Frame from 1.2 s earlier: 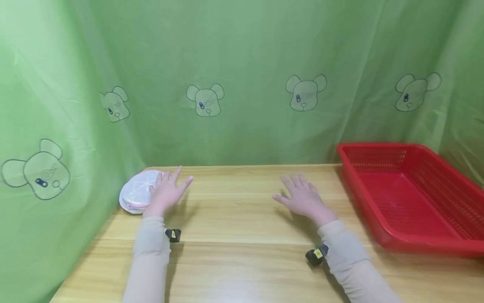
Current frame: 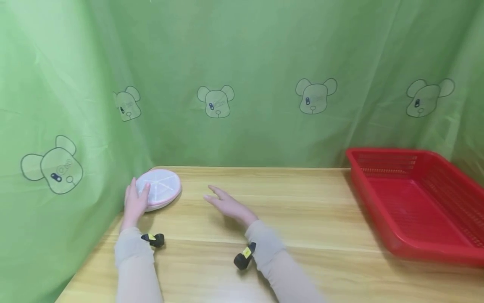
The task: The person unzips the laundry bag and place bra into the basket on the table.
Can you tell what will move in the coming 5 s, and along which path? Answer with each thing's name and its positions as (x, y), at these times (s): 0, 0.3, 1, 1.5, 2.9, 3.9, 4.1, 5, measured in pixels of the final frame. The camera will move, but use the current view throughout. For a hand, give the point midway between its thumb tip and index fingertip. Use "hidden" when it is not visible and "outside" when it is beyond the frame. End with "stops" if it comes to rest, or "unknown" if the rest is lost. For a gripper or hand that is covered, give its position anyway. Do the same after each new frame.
round white mesh laundry bag with pink trim: (158, 189) (156, 188) (161, 188) (177, 189) (215, 188) (238, 191) (244, 192) (259, 196)
left hand: (154, 179) (153, 185) (161, 189) (177, 188) (215, 187) (239, 191) (244, 193) (252, 195)

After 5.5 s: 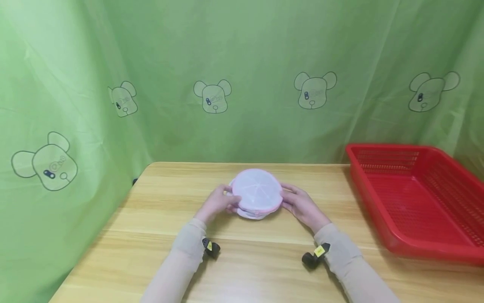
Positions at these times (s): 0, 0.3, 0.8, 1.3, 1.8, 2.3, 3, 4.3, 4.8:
left hand: (249, 194) (251, 196) (257, 200) (257, 197) (258, 197) (259, 198) (258, 199) (256, 196) (252, 196)
right hand: (292, 188) (293, 187) (293, 187) (290, 190) (282, 202) (281, 205) (281, 204) stops

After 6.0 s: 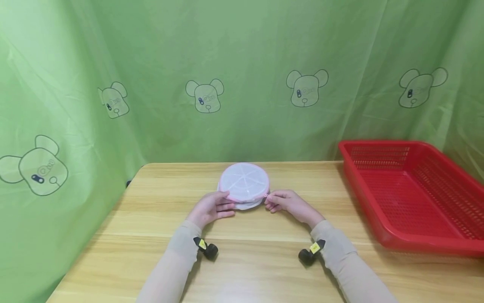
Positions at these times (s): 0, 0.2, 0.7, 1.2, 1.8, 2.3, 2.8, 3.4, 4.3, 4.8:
left hand: (242, 193) (241, 192) (243, 191) (247, 195) (255, 200) stops

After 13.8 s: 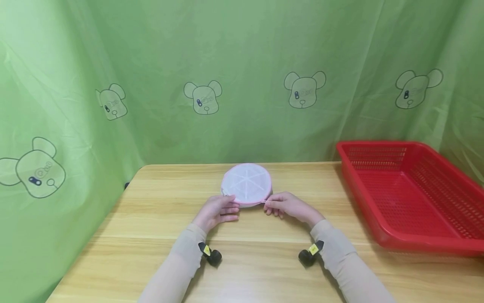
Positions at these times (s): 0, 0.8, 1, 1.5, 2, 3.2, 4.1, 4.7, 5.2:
right hand: (277, 206) (275, 207) (274, 207) (271, 208) (269, 209) (267, 210) (272, 208) stops

